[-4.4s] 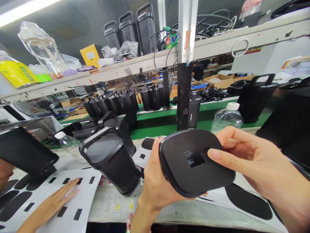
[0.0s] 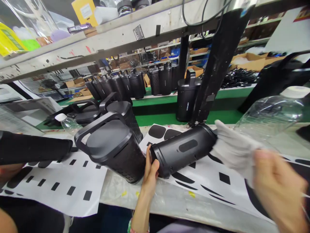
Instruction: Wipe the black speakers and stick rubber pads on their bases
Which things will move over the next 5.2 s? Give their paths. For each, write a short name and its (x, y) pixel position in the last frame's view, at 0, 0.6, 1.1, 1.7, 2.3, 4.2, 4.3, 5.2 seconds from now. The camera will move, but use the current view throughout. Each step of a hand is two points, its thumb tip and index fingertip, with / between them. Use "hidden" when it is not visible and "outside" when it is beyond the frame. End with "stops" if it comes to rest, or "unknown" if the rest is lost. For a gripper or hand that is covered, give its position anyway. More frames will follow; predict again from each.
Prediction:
black speaker with handle: (183, 150) (188, 150) (190, 155) (189, 161) (197, 165) (195, 170) (202, 169) (209, 176)
white wiping cloth: (235, 150) (180, 152) (244, 151) (226, 141) (243, 144) (230, 152) (203, 160) (291, 162)
left hand: (155, 158)/(148, 147) (165, 168)/(151, 147) (178, 180)/(157, 146) (179, 183)/(155, 150) (173, 182)/(168, 165) (181, 196)/(155, 157) (182, 196)/(155, 158) (183, 205)/(156, 158)
right hand: (246, 155)/(237, 151) (190, 169)/(179, 155) (261, 139)/(241, 135) (202, 148)/(195, 135) (218, 145)/(213, 134) (234, 170)/(221, 151) (205, 176)/(187, 157) (278, 169)/(266, 152)

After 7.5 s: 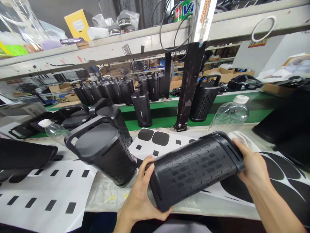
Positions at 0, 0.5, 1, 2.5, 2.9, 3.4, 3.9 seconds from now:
black speaker with handle: (195, 168) (197, 161) (169, 161) (166, 141) (173, 143) (181, 146) (190, 150)
white wiping cloth: (242, 141) (240, 112) (176, 146) (194, 135) (187, 147) (196, 146) (262, 98)
left hand: (166, 203)/(152, 164) (182, 206)/(162, 159) (174, 161)/(141, 130) (176, 146)/(144, 124) unknown
right hand: (232, 139)/(234, 141) (233, 99)/(233, 95) (179, 154)/(163, 139) (193, 127)/(185, 118) (179, 167)/(177, 152) (198, 164)/(180, 148) (231, 120)/(211, 117)

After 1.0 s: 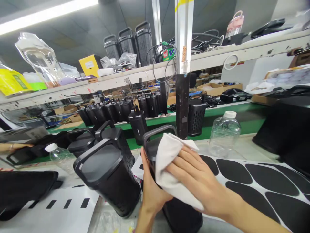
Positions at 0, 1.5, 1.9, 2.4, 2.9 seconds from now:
black speaker with handle: (172, 181) (168, 159) (174, 161) (183, 164) (191, 167)
white wiping cloth: (174, 165) (193, 152) (187, 165) (194, 163) (234, 120)
left hand: (177, 181)/(143, 149) (178, 164)/(145, 143) unknown
right hand: (178, 173)/(163, 159) (190, 144)/(182, 135) (182, 187)/(177, 171) (197, 183)/(179, 167) (216, 139)/(201, 136)

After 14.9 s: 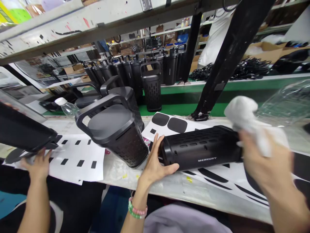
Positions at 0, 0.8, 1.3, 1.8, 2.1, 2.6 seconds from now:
black speaker with handle: (201, 149) (197, 158) (198, 160) stops
left hand: (178, 165)/(162, 136) (173, 171)/(161, 146) (165, 156)/(165, 142) (165, 159)/(163, 142) (167, 155)/(164, 141) (168, 156)/(164, 142)

